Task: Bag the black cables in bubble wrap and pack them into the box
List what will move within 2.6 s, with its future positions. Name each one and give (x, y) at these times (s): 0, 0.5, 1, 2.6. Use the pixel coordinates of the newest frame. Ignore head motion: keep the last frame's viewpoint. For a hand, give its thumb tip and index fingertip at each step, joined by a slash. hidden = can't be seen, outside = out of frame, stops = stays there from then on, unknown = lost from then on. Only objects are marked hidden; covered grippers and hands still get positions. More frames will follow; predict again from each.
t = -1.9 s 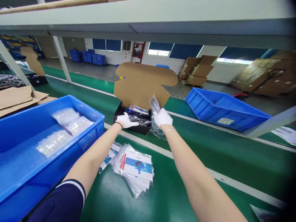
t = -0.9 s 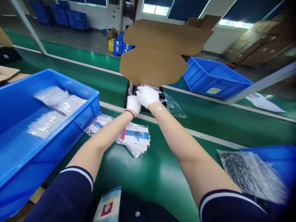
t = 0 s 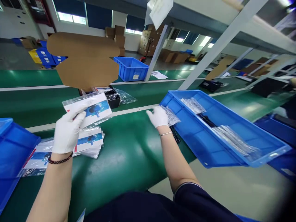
black cable in bubble wrap bag: (70, 98) (87, 96) (87, 96) hidden
black cable in bubble wrap bag: (169, 116) (146, 115) (92, 115) (71, 114)
blue and white manual in plastic sleeve: (89, 110) (94, 120) (109, 130) (97, 135)
left hand: (84, 114)/(86, 108) (94, 120)/(96, 116) (92, 117)/(99, 115) (89, 119)/(94, 115)
right hand: (146, 113)/(149, 112) (149, 117)/(151, 107) (105, 119)/(101, 108) (97, 114)/(98, 112)

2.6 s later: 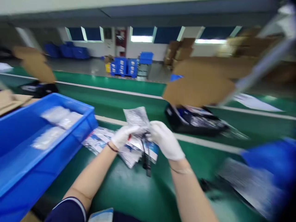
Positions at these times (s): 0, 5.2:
blue and white manual in plastic sleeve: (143, 146) (139, 128)
left hand: (145, 128)/(150, 127) (143, 123)/(141, 123)

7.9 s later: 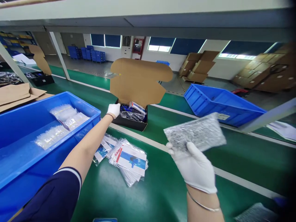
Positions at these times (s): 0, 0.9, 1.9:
black cable in bubble wrap bag: (195, 135) (128, 110) (150, 120)
blue and white manual in plastic sleeve: (132, 159) (132, 159) (157, 158)
left hand: (117, 110)/(118, 107) (135, 125)/(133, 121) (154, 157)/(154, 154)
right hand: (187, 142)/(181, 137) (124, 116)/(129, 114) (173, 157)/(167, 153)

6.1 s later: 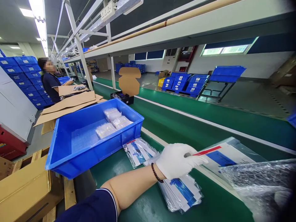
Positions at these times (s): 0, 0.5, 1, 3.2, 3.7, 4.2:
blue and white manual in plastic sleeve: (223, 158) (224, 159) (244, 167) (201, 174) (234, 161) hidden
left hand: (211, 162)/(197, 163) (216, 168)/(191, 165) (210, 165)/(185, 164) (218, 179)/(183, 171) (212, 165)/(208, 164) unknown

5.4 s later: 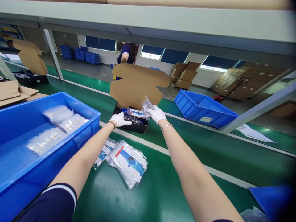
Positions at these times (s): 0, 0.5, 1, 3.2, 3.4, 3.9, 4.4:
black cable in bubble wrap bag: (148, 107) (123, 111) (176, 129) stops
black cable in bubble wrap bag: (253, 215) (253, 215) (253, 215) (171, 155) (164, 148) (167, 149) (173, 152)
blue and white manual in plastic sleeve: (130, 160) (130, 160) (130, 160) (162, 171) (153, 163) (151, 162) (154, 165)
right hand: (147, 109)/(148, 109) (122, 115)/(124, 114) (132, 121)/(135, 123) (174, 154)/(165, 148) (162, 146)/(155, 141) (157, 149)/(155, 147) (158, 154)/(158, 149)

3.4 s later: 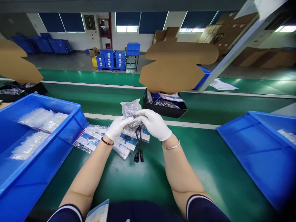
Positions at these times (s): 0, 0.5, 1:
black cable in bubble wrap bag: (132, 115) (135, 115) (139, 115)
left hand: (134, 118)/(135, 120) (131, 119)/(133, 119) (134, 122)/(132, 126)
right hand: (142, 116)/(136, 114) (138, 121)/(137, 120) (139, 124)/(140, 120)

